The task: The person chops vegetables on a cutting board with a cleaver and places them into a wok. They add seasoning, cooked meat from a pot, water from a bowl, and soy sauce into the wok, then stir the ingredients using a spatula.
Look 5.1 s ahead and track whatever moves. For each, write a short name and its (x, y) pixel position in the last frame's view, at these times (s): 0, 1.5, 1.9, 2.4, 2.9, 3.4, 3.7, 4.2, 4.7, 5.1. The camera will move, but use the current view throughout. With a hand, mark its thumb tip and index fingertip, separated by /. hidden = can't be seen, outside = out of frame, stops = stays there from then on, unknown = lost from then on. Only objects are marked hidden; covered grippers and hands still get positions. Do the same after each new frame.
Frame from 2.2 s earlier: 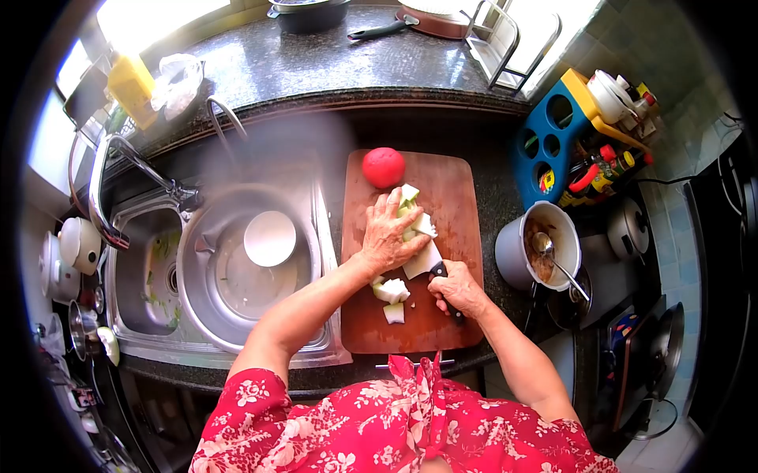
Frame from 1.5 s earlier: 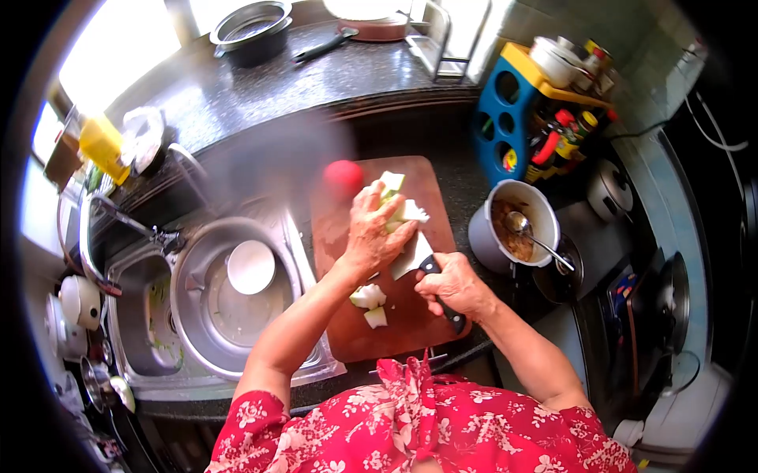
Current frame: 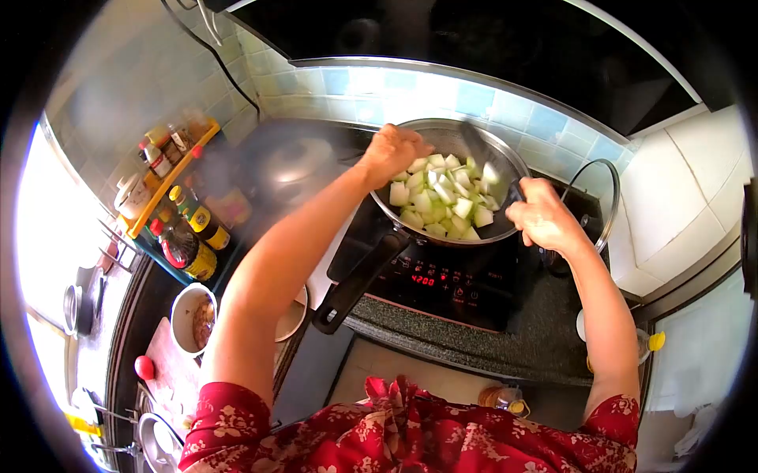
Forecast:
black-handled cleaver: (491, 166) (189, 419) (178, 412) (178, 419) (186, 426) (188, 432) (189, 428) (201, 430) stops
chopped pale green melon pieces: (167, 426) (167, 426) (165, 412) (164, 411) (165, 413) (164, 415) (164, 409) (176, 414) stops
left hand: (433, 153)/(426, 146) (200, 424)/(164, 414) (186, 408)/(161, 387) (183, 405)/(172, 401) (178, 406)/(170, 403) (181, 412)/(172, 410) (180, 404)/(172, 402) (193, 417)/(173, 411) (191, 413)/(180, 408) (188, 415)/(179, 412)
right hand: (514, 209)/(519, 212) (210, 434)/(216, 436) (194, 425)/(201, 426) (194, 435)/(198, 434) (206, 445)/(207, 442) (206, 449)/(206, 445) (207, 441)/(208, 438) (221, 445)/(221, 442) stops

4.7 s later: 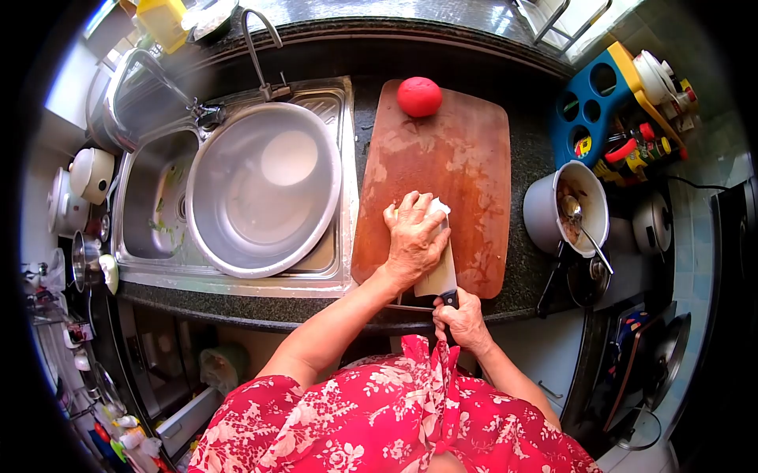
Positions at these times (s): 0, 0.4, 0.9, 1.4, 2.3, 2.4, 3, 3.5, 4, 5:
black-handled cleaver: (441, 274) (441, 276) (481, 267) (669, 352) (692, 398) (696, 390) (465, 239) (455, 201) (466, 209) (466, 209)
chopped pale green melon pieces: (436, 214) (438, 216) (495, 199) (716, 330) (684, 383) hidden hidden hidden hidden hidden
white ceramic jar lid: (657, 74) (657, 74) (657, 74) (657, 74) (657, 74) (657, 74) (657, 74) (657, 74) (657, 74) (636, 12)
left hand: (445, 233)/(444, 213) (447, 236)/(446, 222) (483, 211)/(485, 196) (708, 342)/(716, 337) (723, 345)/(715, 348) (729, 334)/(721, 336) (319, 249)/(304, 234) (369, 242)/(358, 221) (677, 81)/(663, 70) outside/(624, 4)
right hand: (437, 310)/(437, 304) (439, 312)/(438, 306) (480, 311)/(479, 303) (668, 395)/(667, 390) (679, 419)/(680, 414) (678, 421)/(680, 413) (494, 311)/(502, 290) (491, 258)/(493, 224) (693, 145)/(694, 139) (670, 80)/(668, 79)

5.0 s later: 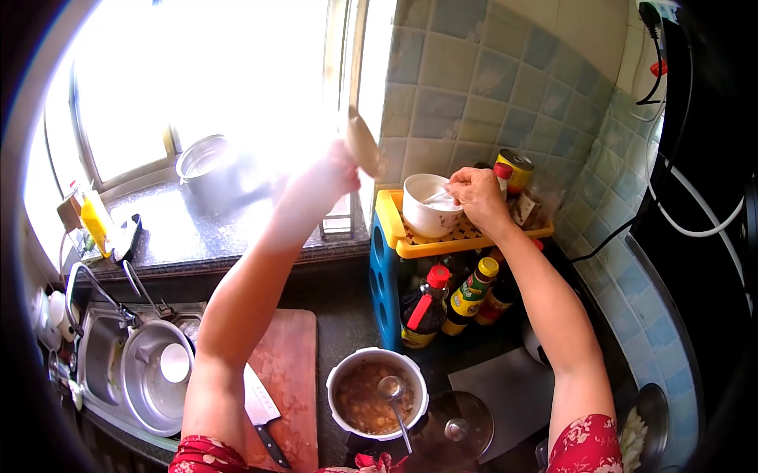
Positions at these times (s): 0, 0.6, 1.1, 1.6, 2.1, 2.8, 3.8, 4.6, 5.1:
white ceramic jar lid: (362, 144) (285, 220) (296, 232) (299, 243) (300, 253) (502, 295) (461, 361) (442, 163) (446, 189)
small white seasoning spoon: (441, 195) (436, 192) (449, 188) (445, 197) (447, 184) (563, 301) (654, 460) (466, 195) hidden
left hand: (333, 144)/(345, 147) (252, 218)/(267, 212) (264, 225)/(281, 227) (270, 232)/(287, 238) (273, 241)/(289, 250) (478, 290)/(491, 302) (444, 341)/(466, 344) (436, 142)/(433, 144) (451, 171)/(443, 164)
right hand: (448, 186)/(448, 187) (443, 185)/(442, 188) (481, 182)/(480, 181) (457, 188)/(455, 190) (481, 179)/(480, 180) (611, 312)/(607, 309) (664, 464)/(663, 462) (489, 191)/(484, 191) (513, 241)/(510, 241)

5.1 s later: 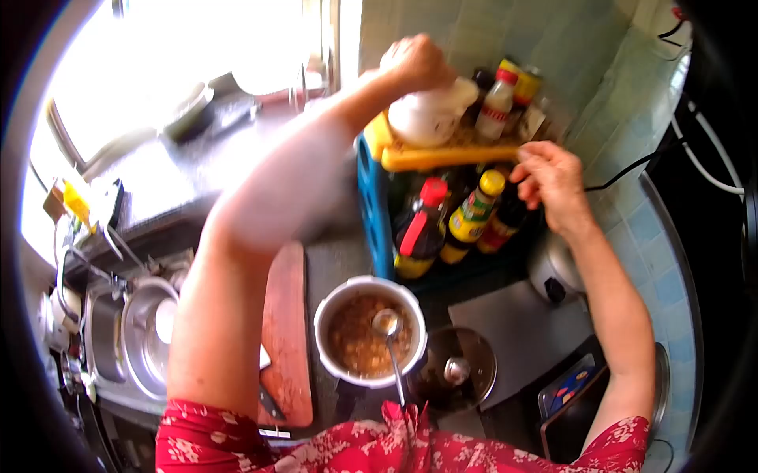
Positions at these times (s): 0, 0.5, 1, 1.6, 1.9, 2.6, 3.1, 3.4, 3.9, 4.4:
pressure cooker pot with meat: (370, 331) (370, 331) (370, 331) (363, 337) (356, 350) (458, 437) (618, 407) (661, 394) (677, 387) (667, 369)
small steel ladle: (392, 352) (392, 352) (402, 331) (395, 355) (404, 365) (488, 429) (609, 414) (661, 404) (697, 411) (684, 418)
left hand: (445, 73)/(436, 67) (414, 117)/(410, 91) (340, 403)/(344, 402) (349, 419)/(348, 412) (327, 447)/(324, 438) outside outside outside/(611, 459) (641, 450)/(639, 439) (628, 451)/(629, 434)
right hand: (523, 151)/(518, 152) (449, 362)/(436, 345) (404, 352)/(405, 347) (419, 367)/(417, 371) (442, 394)/(440, 398) outside (650, 438)/(643, 446) (687, 427)/(683, 431) unknown

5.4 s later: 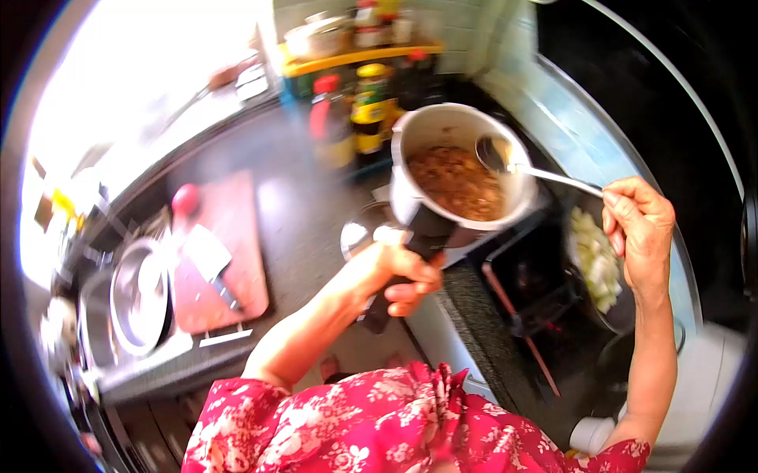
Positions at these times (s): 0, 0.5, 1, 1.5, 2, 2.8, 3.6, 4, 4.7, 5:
pressure cooker pot with meat: (459, 171) (255, 217) (275, 219) (289, 223) (276, 227) stops
small steel ladle: (539, 173) (289, 239) (289, 239) (289, 239) hidden hidden hidden hidden hidden hidden
left hand: (431, 275)/(435, 264) (252, 298)/(253, 292) (284, 283)/(283, 280) (296, 280)/(302, 285) (208, 405)/(212, 401) (125, 463)/(126, 463) unknown
right hand: (611, 195)/(606, 203) (271, 267)/(258, 214) (385, 344)/(381, 331) (356, 331)/(349, 318) (236, 390)/(232, 384) (120, 406)/(124, 405) (99, 403)/(101, 401) (95, 409)/(96, 406) (89, 418)/(86, 417) (88, 419)/(81, 413)

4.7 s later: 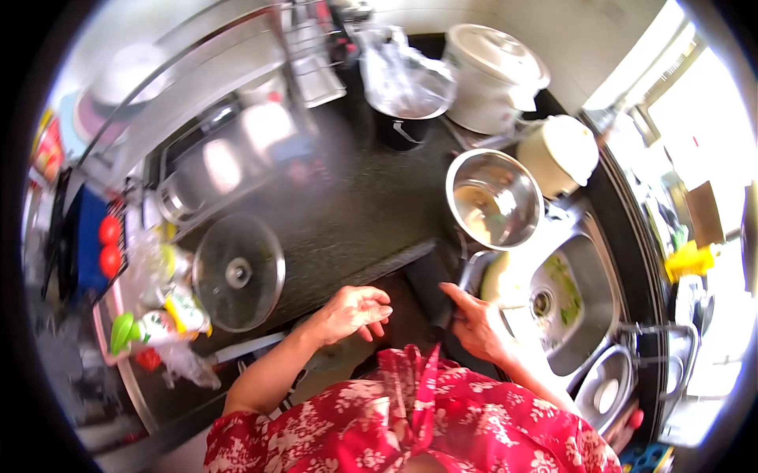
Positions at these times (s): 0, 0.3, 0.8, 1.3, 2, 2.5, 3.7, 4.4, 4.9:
steel saucepan with black handle: (493, 200) (494, 201) (491, 201) (467, 182) (453, 165) stops
wedge of winter melon: (506, 281) (506, 281) (508, 284) (501, 280) (489, 241) stops
left hand: (389, 310)/(389, 303) (431, 284)/(433, 278) (453, 283)/(448, 268) (421, 262)/(420, 255) (336, 237)/(341, 240) (357, 256)/(350, 251) (320, 290)/(317, 299) (327, 266)/(330, 266) (354, 253)/(346, 243)
right hand: (461, 320)/(447, 286) (446, 298)/(445, 253) (523, 306)/(544, 287) (521, 288)/(520, 277) (549, 147)/(549, 135) outside outside outside outside

